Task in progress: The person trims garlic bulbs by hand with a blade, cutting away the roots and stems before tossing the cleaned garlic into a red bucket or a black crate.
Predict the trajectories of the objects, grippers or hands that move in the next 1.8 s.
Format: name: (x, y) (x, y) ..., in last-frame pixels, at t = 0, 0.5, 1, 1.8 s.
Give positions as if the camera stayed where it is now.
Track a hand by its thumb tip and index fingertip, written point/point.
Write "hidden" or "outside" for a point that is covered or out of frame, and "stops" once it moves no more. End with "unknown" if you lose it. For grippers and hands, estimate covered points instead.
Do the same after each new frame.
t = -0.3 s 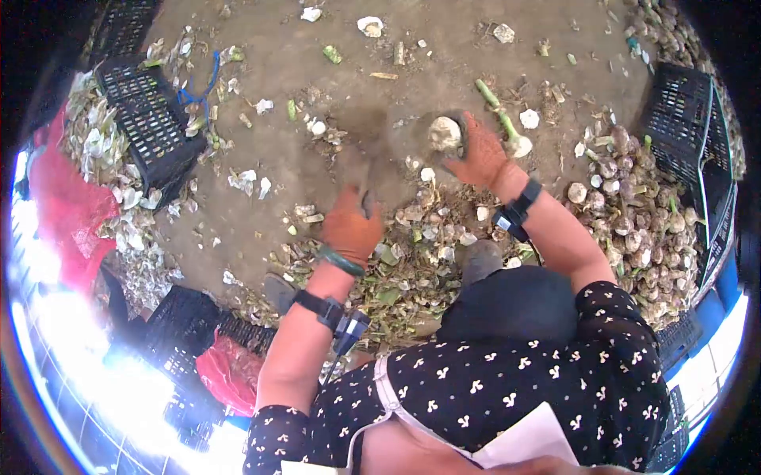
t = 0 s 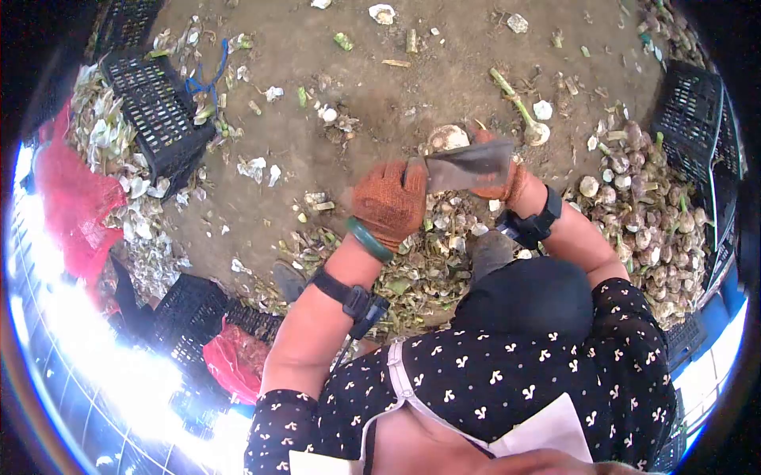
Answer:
knife: (461, 167) (349, 156) (398, 141) (419, 153)
left hand: (419, 180)/(415, 173) (350, 188)/(334, 178) (399, 176)/(385, 171) (409, 191)/(399, 177)
right hand: (445, 171)/(429, 152) (441, 166)/(451, 118) (444, 156)/(442, 142) (629, 161)/(635, 159)

